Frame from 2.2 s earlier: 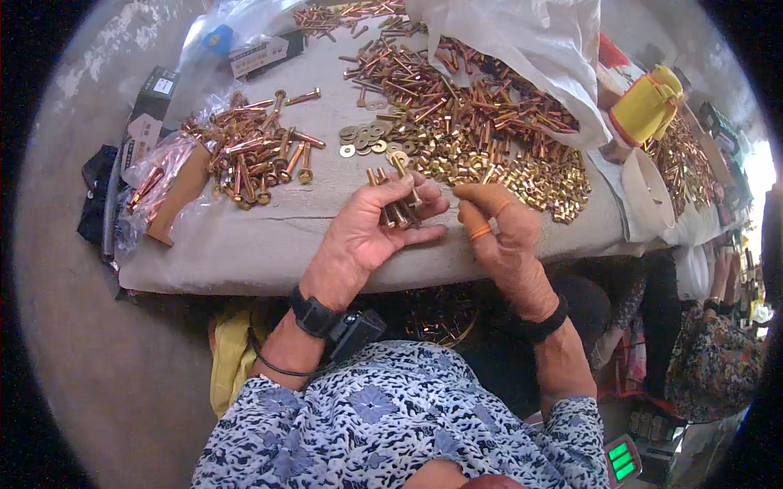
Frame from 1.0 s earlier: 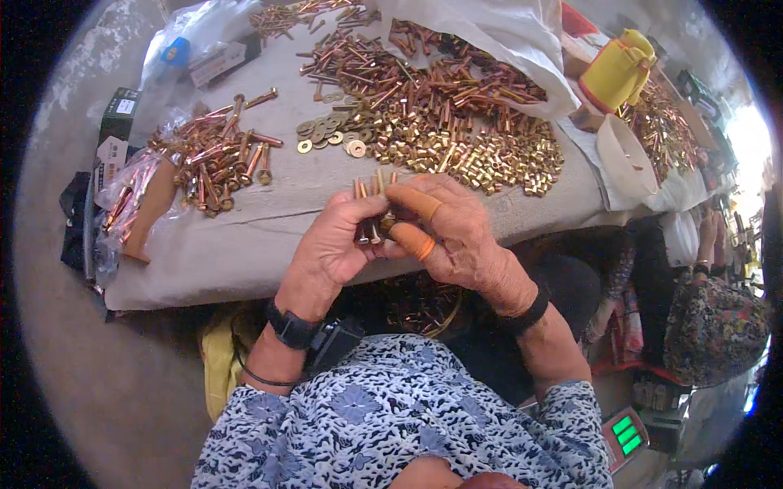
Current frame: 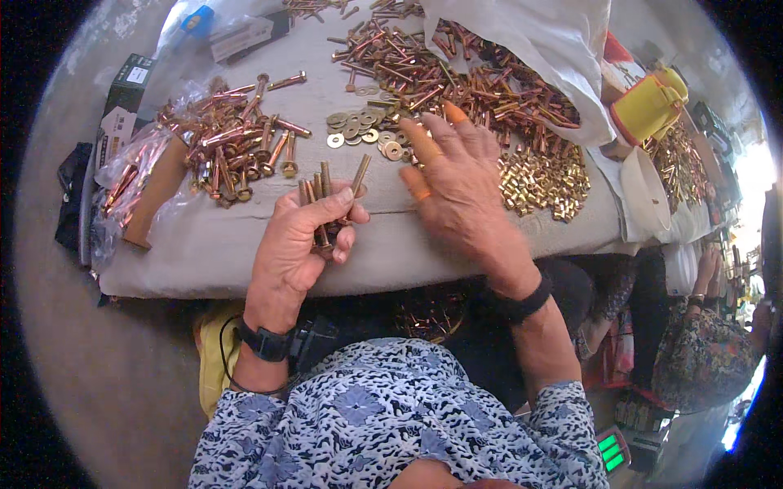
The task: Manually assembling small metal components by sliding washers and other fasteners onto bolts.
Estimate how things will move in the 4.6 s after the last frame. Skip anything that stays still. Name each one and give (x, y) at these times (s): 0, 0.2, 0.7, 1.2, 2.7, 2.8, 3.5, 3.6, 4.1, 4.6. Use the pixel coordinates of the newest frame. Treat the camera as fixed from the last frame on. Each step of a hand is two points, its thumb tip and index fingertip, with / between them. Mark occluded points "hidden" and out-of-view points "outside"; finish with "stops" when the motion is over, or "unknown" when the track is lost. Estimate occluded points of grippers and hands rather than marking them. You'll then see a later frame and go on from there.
bunch of brass bolts: (318, 208) (331, 207) (348, 204) (344, 207) (390, 225) (391, 224) (353, 208) (353, 213) (337, 209) (336, 204)
brass bolt: (358, 181) (373, 185) (390, 198) (386, 191) (436, 224) (436, 224) (398, 202) (398, 205) (374, 203) (373, 198)
brass washer: hidden hidden (409, 174) (383, 200) (423, 232) (422, 231) hidden hidden hidden hidden
copper-colored sleeve: hidden hidden hidden hidden (474, 201) (473, 202) (398, 202) (398, 205) (374, 203) (373, 198)
left hand: (347, 191)/(351, 190) (361, 197)/(368, 202) (377, 212)/(377, 215) (376, 206)/(381, 209) (420, 232)/(414, 245) (419, 232)/(414, 246) (386, 217)/(381, 230) (383, 217)/(378, 230) (361, 208)/(358, 217) (361, 204)/(354, 215)
right hand: (410, 172)/(411, 126) (399, 171)/(400, 147) (419, 187)/(418, 177) (463, 199)/(449, 168) (485, 198)/(483, 179) (485, 199)/(483, 183) (434, 181)/(436, 172) (422, 184)/(428, 180) (405, 189)/(410, 176) (416, 188)/(419, 167)

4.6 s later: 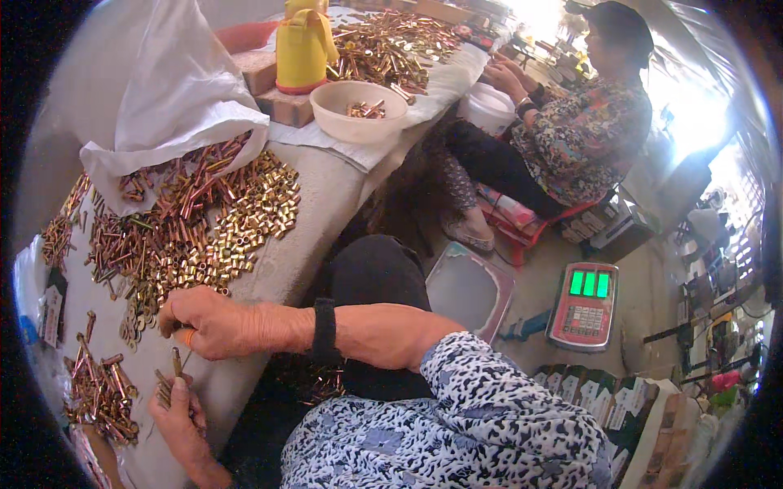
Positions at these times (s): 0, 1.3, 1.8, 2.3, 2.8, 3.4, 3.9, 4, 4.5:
bunch of brass bolts: (164, 390) (169, 391) (168, 390) (167, 388) (175, 381) (179, 380) stops
brass bolt: (176, 363) (187, 374) (185, 369) (183, 365) (193, 357) stops
copper-colored sleeve: (176, 363) (187, 374) (185, 369) (183, 365) (193, 357) stops
left hand: (172, 376)/(181, 384) (181, 378)/(187, 386) (180, 377)/(186, 383) (177, 375)/(183, 382) (188, 374)/(196, 385) (194, 372)/(200, 378) stops
right hand: (180, 337)/(167, 323) (188, 365)/(211, 345) (186, 359)/(194, 342) (181, 347)/(193, 336) (198, 336)/(195, 326) (196, 325)/(199, 319) (196, 345)/(201, 334) (199, 338)/(207, 329) (189, 338)/(189, 330)

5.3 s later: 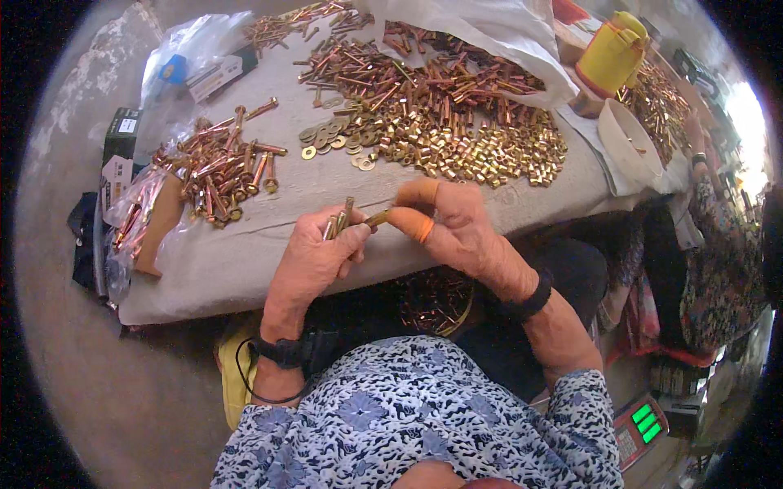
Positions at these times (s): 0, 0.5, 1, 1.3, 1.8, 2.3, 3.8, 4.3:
bunch of brass bolts: (339, 221) (178, 164) (351, 213) (348, 208) (337, 205) (323, 208) (335, 200) (343, 200)
brass bolt: (378, 219) (214, 141) hidden hidden hidden hidden hidden hidden
copper-colored sleeve: (378, 219) (214, 141) hidden hidden hidden hidden hidden hidden
brass bolt: hidden hidden (370, 202) (375, 198) (368, 199) hidden (378, 183) (383, 185)
brass washer: hidden hidden hidden (381, 210) hidden hidden (370, 190) (375, 191)
left hand: (366, 225)/(367, 229) (208, 153)/(211, 151) (373, 215)/(377, 214) (376, 211)/(379, 217) (363, 207)/(361, 212) (354, 211)/(347, 211) (359, 198)/(361, 212) (364, 200)/(364, 215)
right hand: (398, 213)/(402, 208) (370, 178)/(368, 156) (387, 191)/(385, 178) (389, 192)/(385, 174) (382, 198)/(382, 179) (366, 209)/(368, 209) (451, 142)/(450, 130) (442, 139)/(441, 124)

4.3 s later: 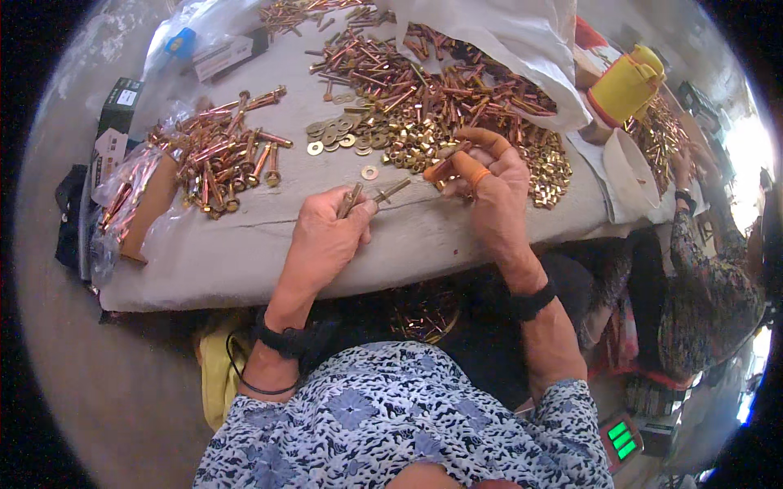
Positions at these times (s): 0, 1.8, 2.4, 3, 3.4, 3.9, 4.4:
brass bolt: (391, 191) (377, 177) (388, 190) (392, 197) (389, 196) (391, 194) (400, 193)
copper-colored sleeve: (450, 156) (377, 177) (388, 190) (392, 197) (388, 197) (391, 194) (399, 195)
left hand: (370, 204)/(369, 219) (363, 193)/(363, 205) (372, 199)/(367, 215) (374, 205)/(370, 218) stops
right hand: (459, 152)/(457, 136) (395, 172)/(398, 167) (411, 181)/(404, 172) (413, 186)/(417, 185) (419, 187)/(427, 186) (414, 177)/(424, 189) (430, 190)/(434, 185)

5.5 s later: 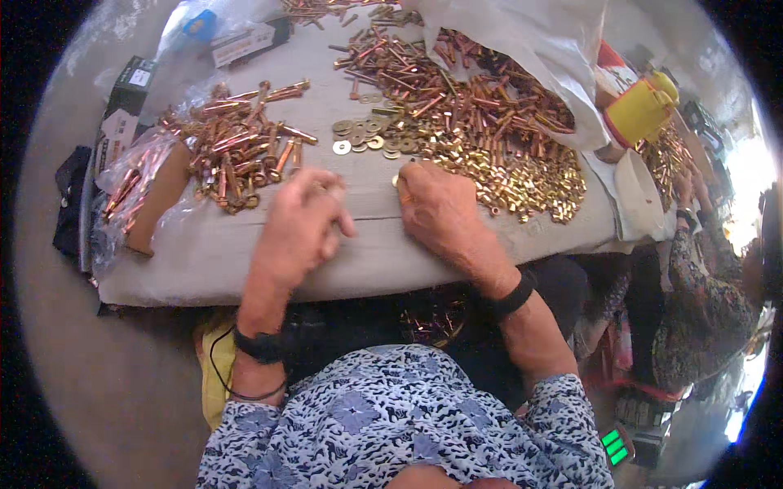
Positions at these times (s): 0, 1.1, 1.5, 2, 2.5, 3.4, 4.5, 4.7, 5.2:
bunch of brass bolts: (321, 191) (383, 202) (384, 204) (379, 217) (396, 200) (397, 213) (407, 222) stops
brass bolt: hidden (407, 200) (402, 203) (410, 176) (424, 190) (442, 206) (447, 224) stops
brass washer: (398, 181) (417, 191) (414, 187) (411, 182) (422, 198) (433, 214) hidden hidden hidden
copper-colored sleeve: hidden hidden hidden hidden (494, 142) (477, 180) (447, 224) stops
left hand: (339, 181)/(344, 185) (404, 206)/(401, 217) (400, 206)/(399, 211) (397, 190)/(404, 193) (410, 204)/(416, 209) (423, 217)/(417, 233) (428, 232)/(422, 243) stops
right hand: (405, 187)/(412, 186) (421, 199)/(423, 185) (416, 212)/(412, 195) (489, 138)/(498, 136) (491, 156)/(492, 128) (492, 172)/(488, 158) (504, 204)/(502, 197) (513, 201)/(517, 194) (490, 209)/(492, 196)

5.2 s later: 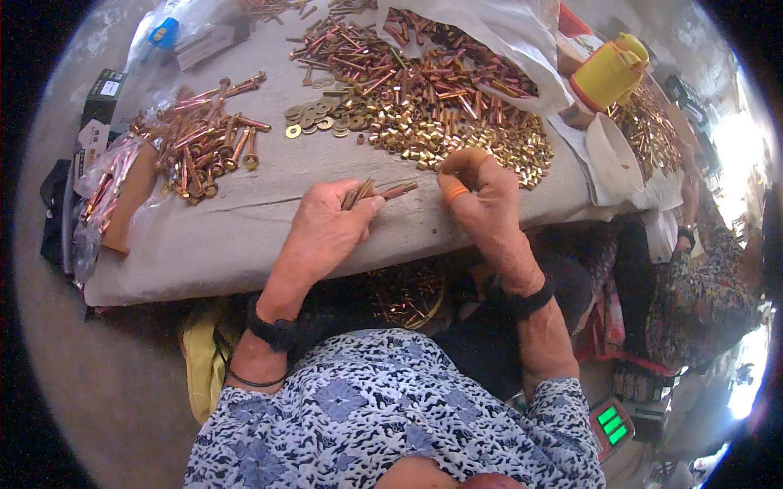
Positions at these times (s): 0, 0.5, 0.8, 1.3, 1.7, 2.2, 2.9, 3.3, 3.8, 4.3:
bunch of brass bolts: (357, 194) (357, 195) (362, 197) (362, 195) (359, 194) (363, 194) (359, 196) (359, 198) (235, 178) (328, 171)
brass cone nut: (442, 172) (415, 184) (417, 191) (417, 185) (421, 183) (417, 191) (412, 188) (416, 194) hidden hidden
left hand: (377, 200)/(372, 214) (380, 201)/(374, 215) (382, 206)/(373, 217) (379, 201)/(371, 214) (378, 201)/(371, 213) (382, 202)/(375, 217) (379, 201)/(374, 212) (372, 200)/(367, 209) (238, 143)/(252, 155) (329, 168)/(346, 178)
right hand: (443, 177)/(444, 164) (423, 192)/(416, 182) (420, 193)/(421, 186) (418, 196)/(427, 198) (425, 187)/(431, 181) (421, 188)/(428, 184) (419, 185)/(430, 190) (422, 185)/(436, 196) (466, 142)/(470, 136) (400, 142)/(402, 110)

